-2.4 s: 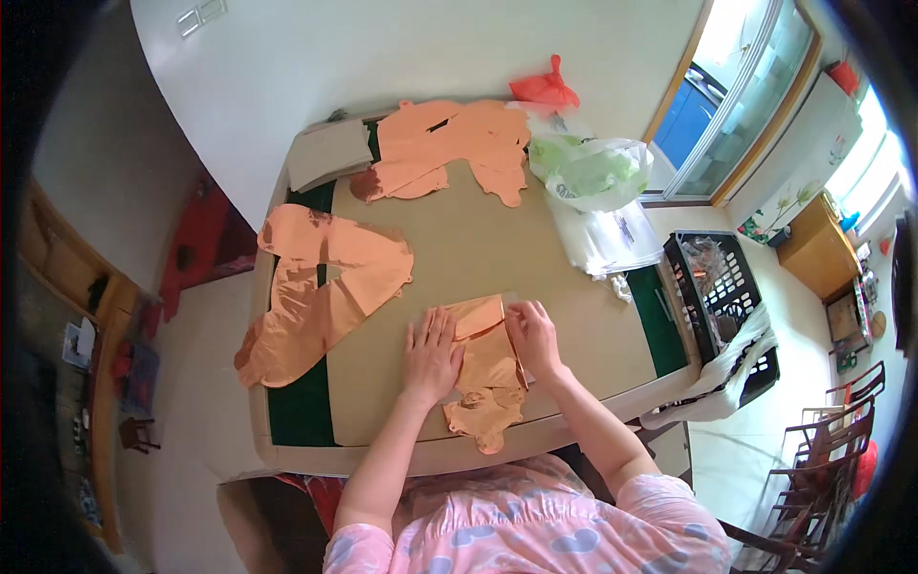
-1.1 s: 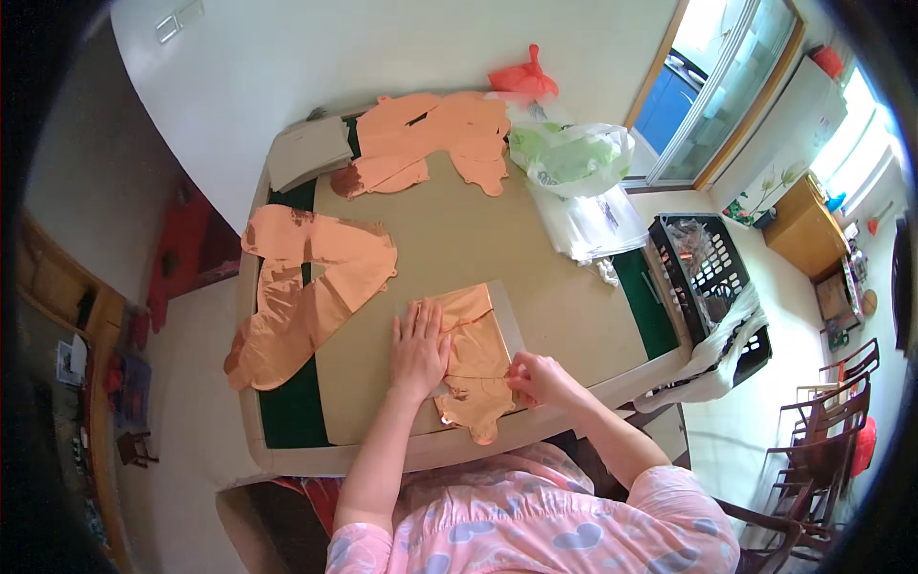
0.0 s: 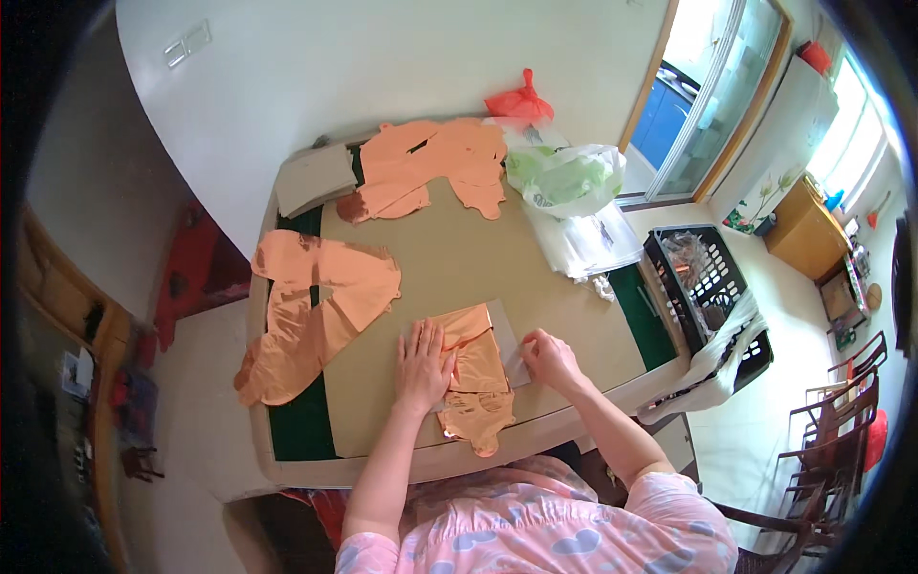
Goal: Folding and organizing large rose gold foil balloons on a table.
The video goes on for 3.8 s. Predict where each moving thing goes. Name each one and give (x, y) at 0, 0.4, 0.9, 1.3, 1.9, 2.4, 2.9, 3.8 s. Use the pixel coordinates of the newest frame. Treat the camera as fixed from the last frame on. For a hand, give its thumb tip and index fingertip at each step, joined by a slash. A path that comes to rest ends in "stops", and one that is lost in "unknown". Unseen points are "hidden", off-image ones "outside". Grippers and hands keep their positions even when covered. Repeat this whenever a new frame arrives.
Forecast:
rose gold foil balloon: (473, 373) (480, 353) (478, 352) (470, 326) (470, 298) (470, 298) (470, 298) (478, 300)
grey cardboard backing card: (505, 342) (510, 328) (580, 367) (524, 385) (501, 369) stops
left hand: (452, 357)/(437, 328) (457, 336)/(440, 308) (451, 340)/(437, 309) (449, 387)/(451, 366) (452, 370)/(451, 348) (439, 344)/(443, 325) (487, 349)/(481, 328) (441, 291)/(436, 308)
right hand: (522, 356)/(529, 347) (510, 317)/(520, 310) (621, 348)/(622, 344) (572, 368)/(573, 359) (517, 372)/(510, 350) (510, 375)/(495, 355) (505, 377)/(491, 356) (503, 379)/(491, 359)

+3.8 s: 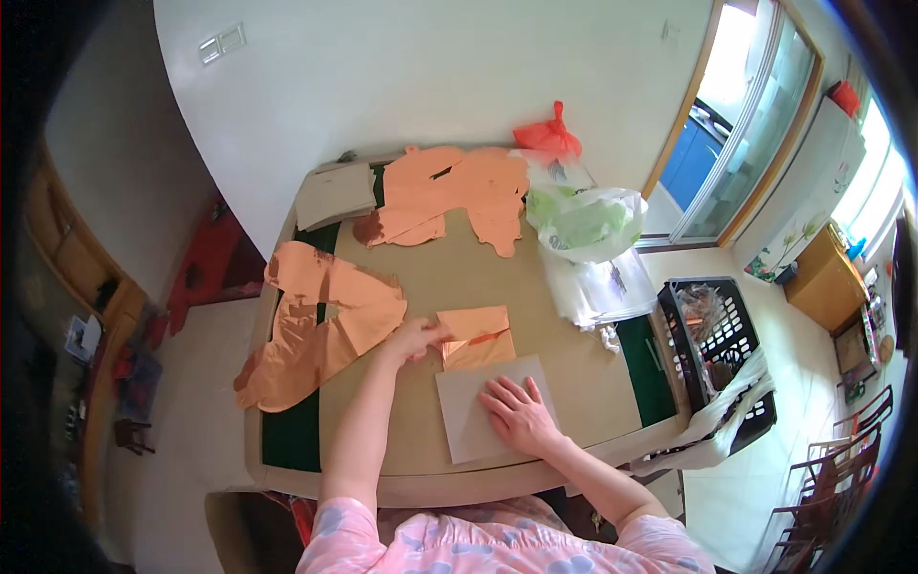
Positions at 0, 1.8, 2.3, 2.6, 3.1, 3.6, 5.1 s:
rose gold foil balloon: (476, 339) (486, 398) (474, 405) (469, 407) (480, 413) (488, 395) (470, 403)
grey cardboard backing card: (495, 409) (482, 441) (486, 444) (486, 444) (486, 444) (497, 429) (480, 439)
left hand: (444, 323)/(438, 338) (448, 397)/(452, 393) (449, 396)/(452, 390) (438, 400)/(438, 383) (474, 397)/(466, 369) (469, 401)/(457, 369) (465, 405)/(438, 369)
right hand: (494, 418)/(484, 397) (508, 439)/(499, 427) (481, 388)/(475, 364) (481, 398)/(476, 370) (482, 404)/(474, 377) (515, 357)/(519, 352) (491, 383)/(502, 354)

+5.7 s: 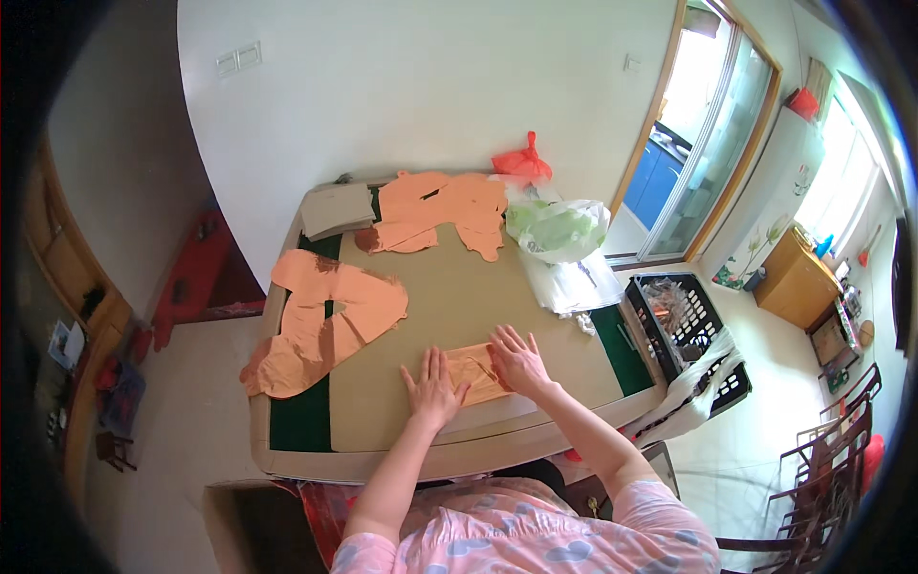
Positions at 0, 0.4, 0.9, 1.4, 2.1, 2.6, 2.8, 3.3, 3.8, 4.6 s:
grey cardboard backing card: (485, 410) (495, 405) (566, 325) (474, 357) (467, 379) stops
left hand: (467, 384)/(439, 352) (468, 386)/(441, 354) (467, 389)/(440, 355) (466, 397)/(442, 363) (470, 388)/(459, 360) (475, 391)/(469, 360) (479, 400)/(477, 369) (489, 407)/(480, 369) (473, 384)/(471, 364) unknown
right hand: (501, 357)/(500, 334) (510, 346)/(516, 339) (610, 300)/(611, 301) (496, 363)/(495, 348) (481, 382)/(474, 358) (493, 380)/(489, 357) (494, 381)/(489, 357) (526, 414)/(506, 393) (515, 424)/(484, 413) (505, 415)/(480, 401)

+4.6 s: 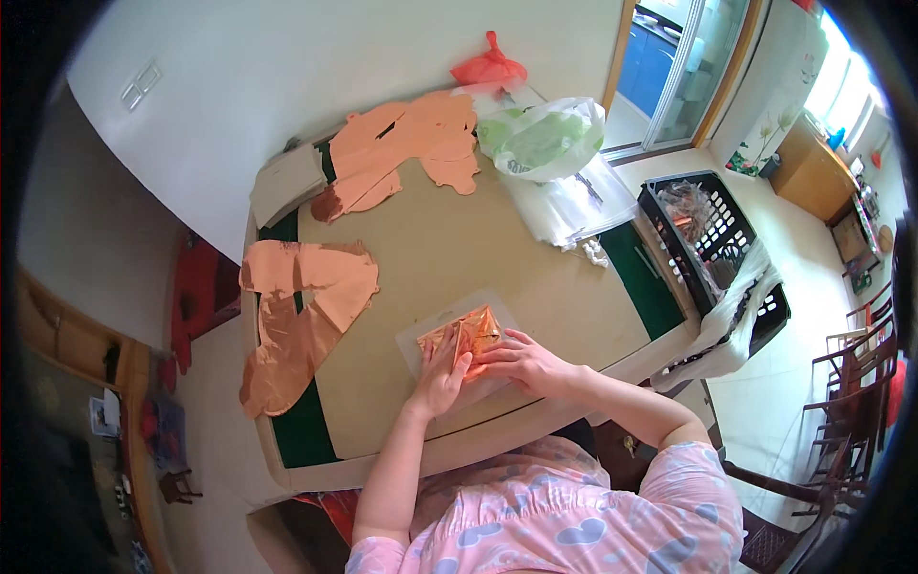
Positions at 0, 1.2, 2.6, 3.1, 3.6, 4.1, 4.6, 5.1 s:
right hand: (513, 380)/(479, 372) (557, 300)/(560, 292) (487, 362)/(477, 345) (514, 336)/(512, 321) (480, 341)/(470, 313) (484, 342)/(475, 312) (572, 221)/(576, 201) (576, 204)/(576, 199)

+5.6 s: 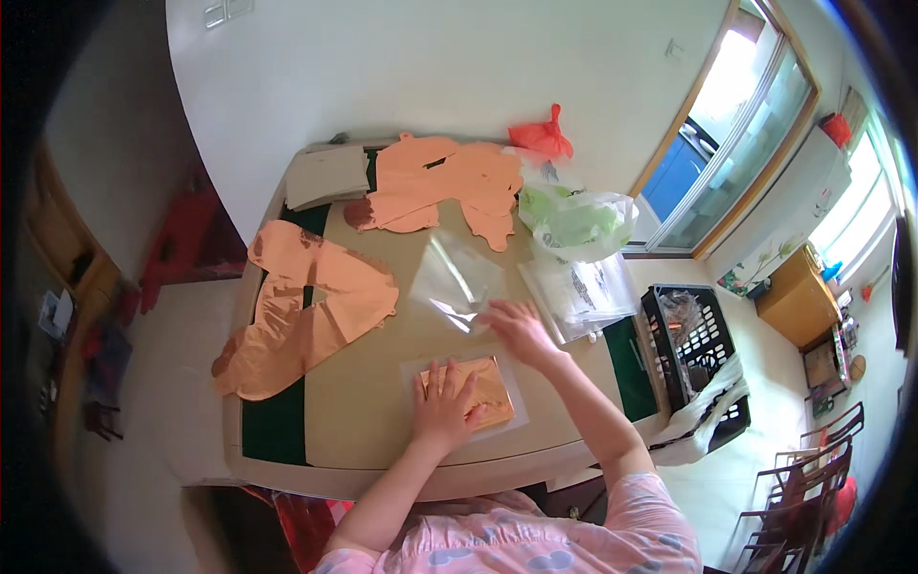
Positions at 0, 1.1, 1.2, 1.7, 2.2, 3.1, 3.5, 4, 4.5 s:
rose gold foil balloon: (468, 396) (504, 390) (528, 393) (528, 401) (473, 409) (473, 409) (466, 376) (465, 350) (462, 355)
grey cardboard backing card: (463, 397) (500, 397) (526, 398) (528, 406) (477, 419) (475, 420) (458, 388) (459, 364) (457, 366)
clear plastic packaging bag: (455, 283) (430, 309) (430, 309) (433, 342) (449, 339) (451, 340) (449, 332) (459, 337) (458, 346)
left hand: (480, 410)/(472, 375) (461, 379)/(449, 350) (444, 398)/(439, 373) (443, 369)/(442, 362) (452, 367)/(452, 362) (457, 379)/(457, 375) (406, 377)/(402, 358) (464, 385)/(463, 364) (453, 361)/(457, 351)
right hand: (496, 329)/(482, 316) (529, 365)/(529, 366) (556, 371)/(554, 373) (555, 377)/(555, 379) (498, 384)/(519, 346) (515, 444)/(492, 420) (500, 415)/(484, 393) (493, 391)/(478, 369) (489, 398)/(471, 373)

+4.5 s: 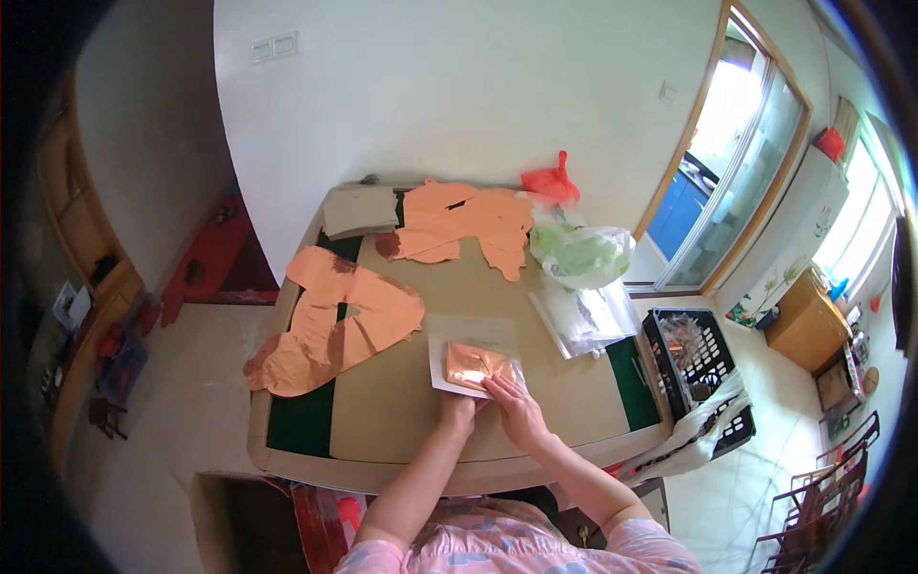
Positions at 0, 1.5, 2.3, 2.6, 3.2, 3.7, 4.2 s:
clear plastic packaging bag: (475, 350) (472, 366) (465, 364) (468, 366) stops
thin clear straw: hidden (632, 371) (519, 412) (525, 398) (525, 402) (516, 393) hidden
left hand: (469, 374)/(473, 367) (479, 421)/(487, 402) (475, 422)/(473, 395) (476, 424)/(474, 395) (476, 416)/(473, 396) stops
right hand: (501, 404)/(485, 380) (636, 381)/(640, 383) (533, 430)/(538, 428) (531, 416)/(537, 414) (534, 426)/(536, 422) (533, 422)/(528, 409) (483, 450)/(477, 419)

